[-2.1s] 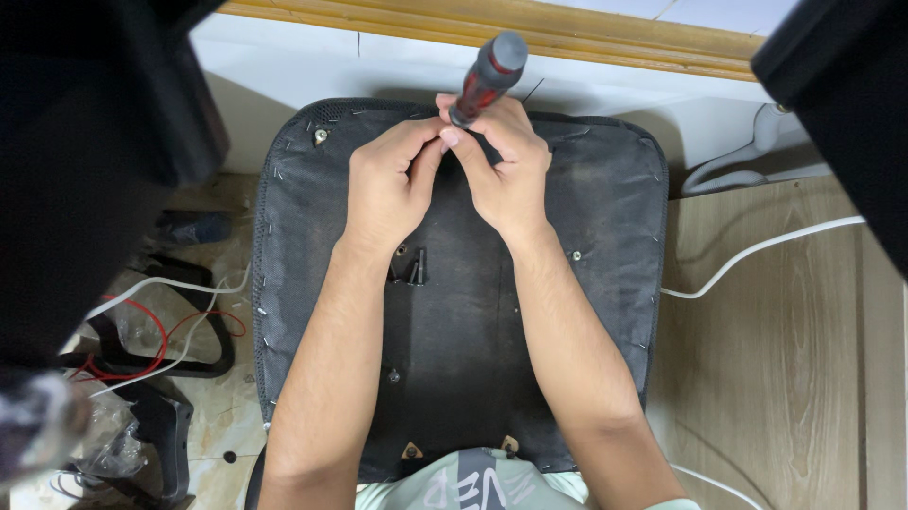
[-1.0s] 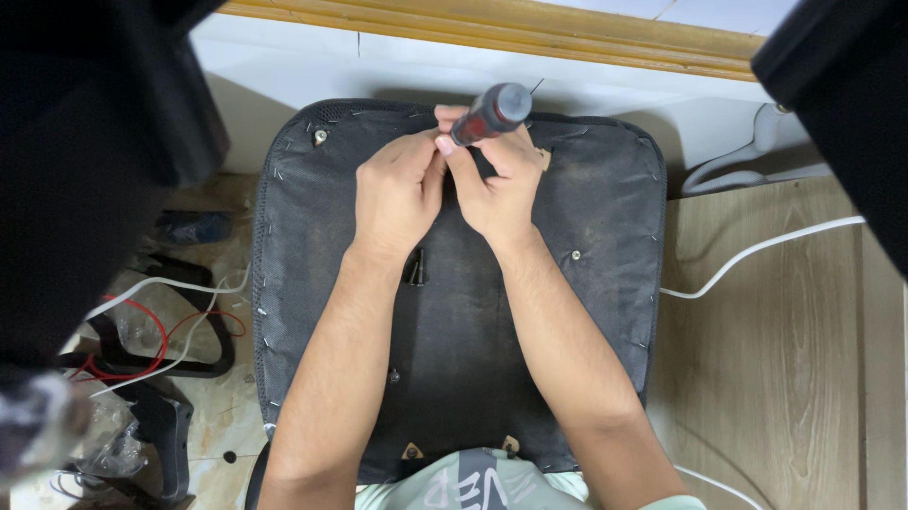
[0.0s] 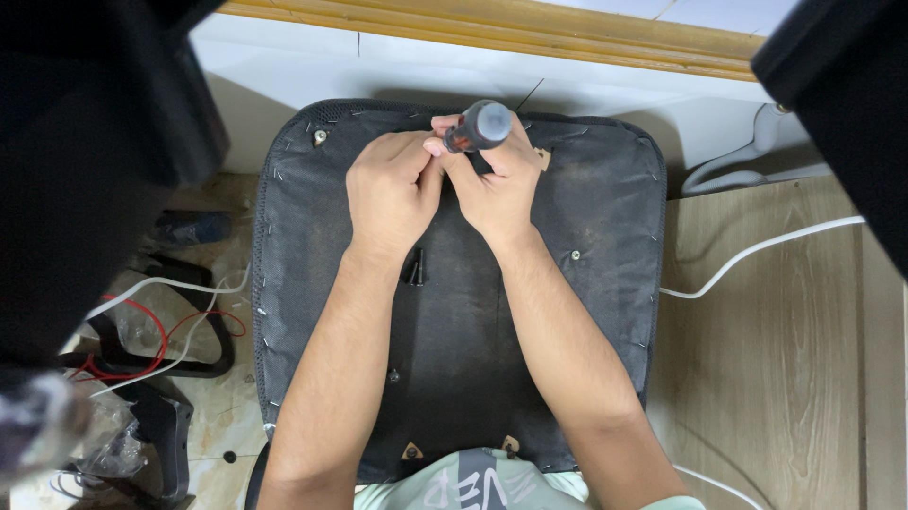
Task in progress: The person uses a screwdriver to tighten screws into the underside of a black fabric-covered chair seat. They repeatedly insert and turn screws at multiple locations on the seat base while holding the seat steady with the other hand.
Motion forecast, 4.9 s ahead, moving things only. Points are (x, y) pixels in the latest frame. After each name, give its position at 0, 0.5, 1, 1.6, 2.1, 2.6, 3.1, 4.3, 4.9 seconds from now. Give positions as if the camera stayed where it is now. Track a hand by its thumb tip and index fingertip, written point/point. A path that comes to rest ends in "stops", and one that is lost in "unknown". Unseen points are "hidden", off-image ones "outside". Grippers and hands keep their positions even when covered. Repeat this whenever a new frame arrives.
red and black screwdriver: (475, 129) (460, 118) (480, 140) (479, 117) (476, 112) (461, 110) (473, 123) (472, 110) (484, 109)

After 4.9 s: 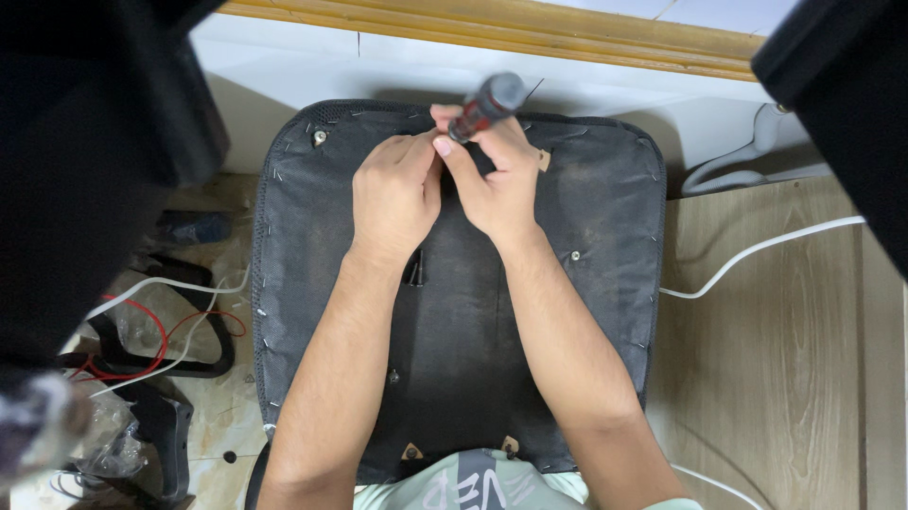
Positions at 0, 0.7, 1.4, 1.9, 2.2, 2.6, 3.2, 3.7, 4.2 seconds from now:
red and black screwdriver: (484, 109) (481, 121) (481, 132) (492, 114) (486, 105) (482, 103) (479, 131) (475, 124) (523, 143)
left hand: (434, 147)/(441, 136) (437, 147)/(439, 146) (438, 148)/(440, 145) (442, 142)/(442, 139) (437, 141)/(437, 140) (446, 141)/(444, 137) (436, 154)/(442, 139) (436, 151)/(446, 137) (428, 153)/(429, 121)
right hand: (441, 140)/(442, 126) (437, 139)/(444, 131) (434, 142)/(445, 132) (441, 132)/(445, 125) (436, 130)/(438, 119) (457, 138)/(459, 114) (441, 146)/(452, 121) (436, 145)/(442, 118) (470, 150)/(481, 111)

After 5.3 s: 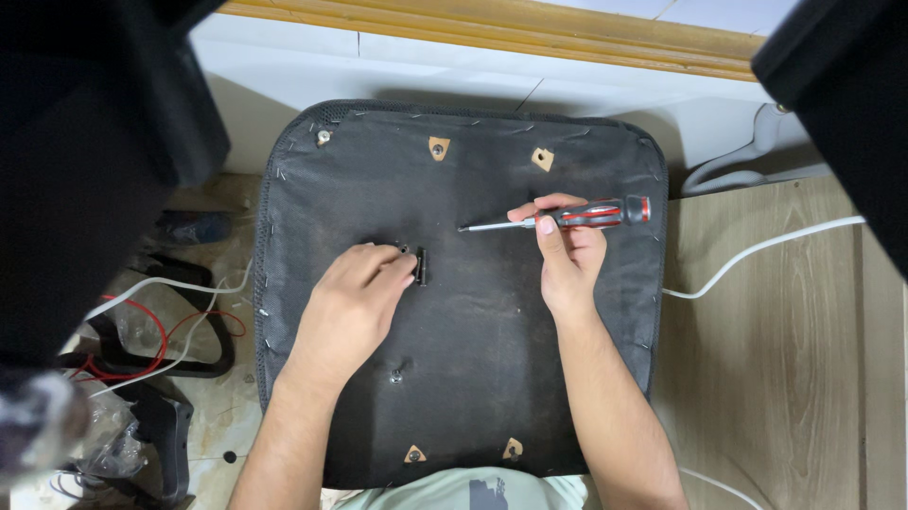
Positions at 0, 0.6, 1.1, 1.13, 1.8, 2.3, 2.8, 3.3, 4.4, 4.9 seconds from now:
red and black screwdriver: (579, 217) (576, 215) (511, 261) (500, 263) (458, 263) (438, 272) (449, 218) (442, 267) (451, 266) (439, 293)
left hand: (411, 282)/(409, 261) (405, 250)/(403, 239) (411, 254)/(405, 248) (411, 254)/(405, 248) (405, 248)/(403, 244) (408, 258)/(406, 253) (412, 252)/(410, 244) (406, 253)/(408, 249) (410, 256)/(406, 248) (413, 257)/(411, 247)
right hand: (543, 221)/(541, 205) (541, 221)/(538, 205) (457, 275)/(457, 257) (451, 275)/(452, 256) (408, 280)/(413, 234) (399, 266)/(406, 245) (413, 246)/(415, 241) (402, 261)/(402, 248) (420, 283)/(419, 222) (391, 293)/(406, 252)

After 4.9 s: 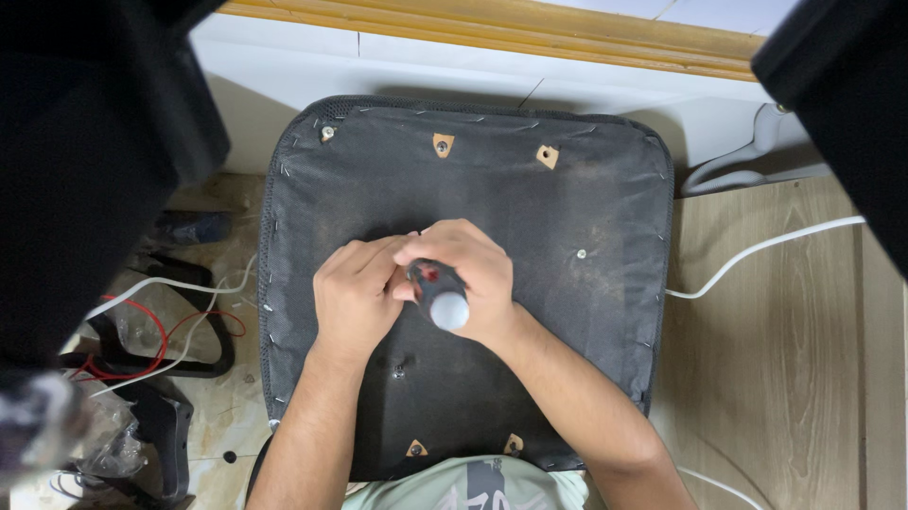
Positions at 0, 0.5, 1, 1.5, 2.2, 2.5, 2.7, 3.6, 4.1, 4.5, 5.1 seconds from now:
red and black screwdriver: (437, 292) (435, 297) (457, 282) (447, 270) (447, 256) (444, 272) (449, 259) (411, 251) (426, 288) (432, 289) (438, 285)
right hand: (388, 292)/(403, 251) (382, 297)/(402, 258) (394, 285)/(405, 254) (398, 272)/(406, 245) (411, 265)/(411, 221) (392, 268)/(409, 242) (414, 271)/(420, 233) (413, 258)/(415, 234) (393, 282)/(411, 250) (399, 280)/(413, 252) (396, 279)/(427, 251)

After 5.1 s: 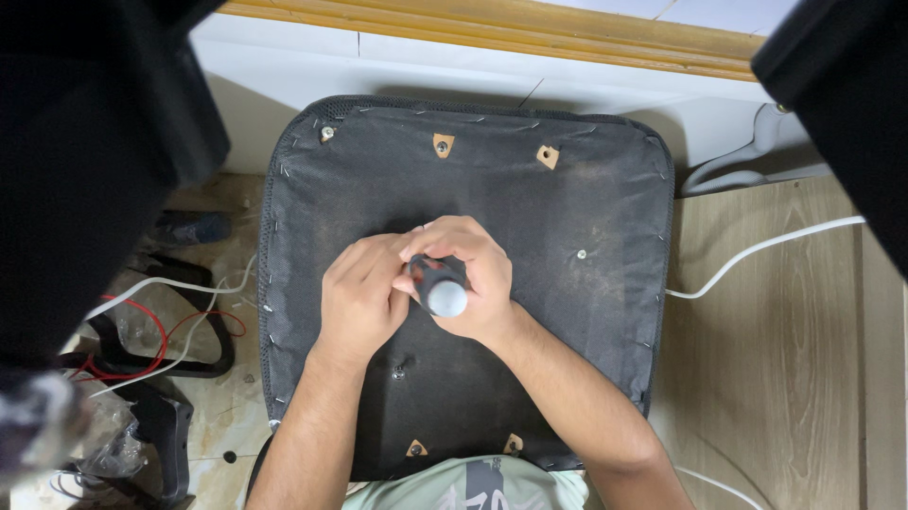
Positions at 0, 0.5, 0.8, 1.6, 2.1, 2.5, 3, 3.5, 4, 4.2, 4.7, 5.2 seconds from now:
red and black screwdriver: (437, 285) (436, 262) (436, 270) (431, 264) (443, 270) (429, 268) (445, 269) (429, 273) (428, 275) (415, 262) (438, 273) (439, 255)
right hand: (395, 279)/(427, 250) (407, 270)/(406, 240) (407, 274)/(412, 238) (401, 264)/(409, 236) (399, 275)/(411, 246) (402, 272)/(407, 238) (396, 269)/(408, 239) (395, 271)/(410, 242) (396, 266)/(409, 244) (408, 260)/(406, 235) (395, 274)/(424, 244) (412, 262)/(407, 233)

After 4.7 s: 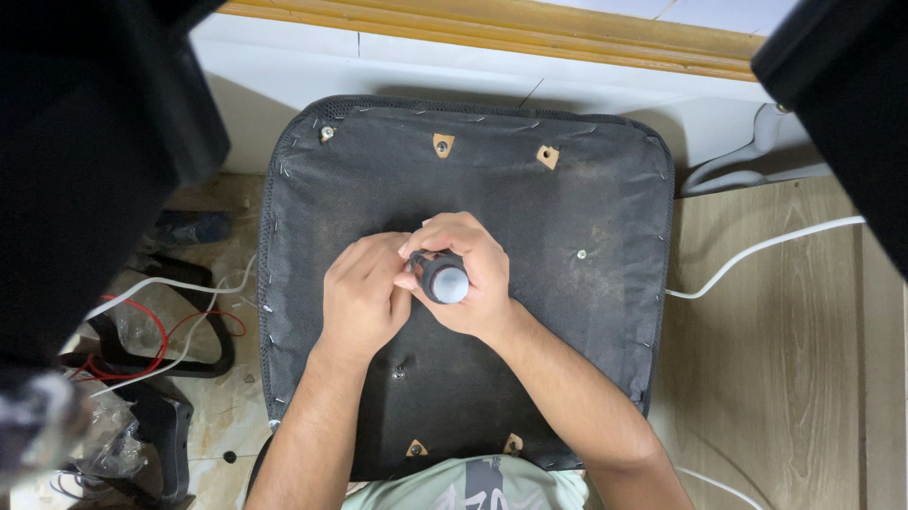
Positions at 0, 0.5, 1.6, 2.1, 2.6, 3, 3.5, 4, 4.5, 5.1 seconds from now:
red and black screwdriver: (438, 275) (440, 256) (435, 259) (402, 245) (440, 251) (458, 267) (463, 262) (447, 252) (449, 236) (473, 231)
left hand: (413, 259)/(411, 251) (411, 254)/(411, 250) (407, 254)/(410, 248) (403, 254)/(405, 248) (412, 253)/(412, 244) (421, 255)/(417, 253) (420, 251)/(419, 255) (415, 249)/(413, 249) (415, 245)/(413, 242) (431, 240)/(427, 238)
right hand: (396, 276)/(424, 245) (412, 264)/(407, 235) (406, 256)/(399, 234) (404, 254)/(408, 234) (414, 257)/(422, 240) (413, 269)/(424, 240) (421, 271)/(420, 228) (415, 266)/(413, 226) (421, 248)/(418, 229) (453, 244)/(440, 205)

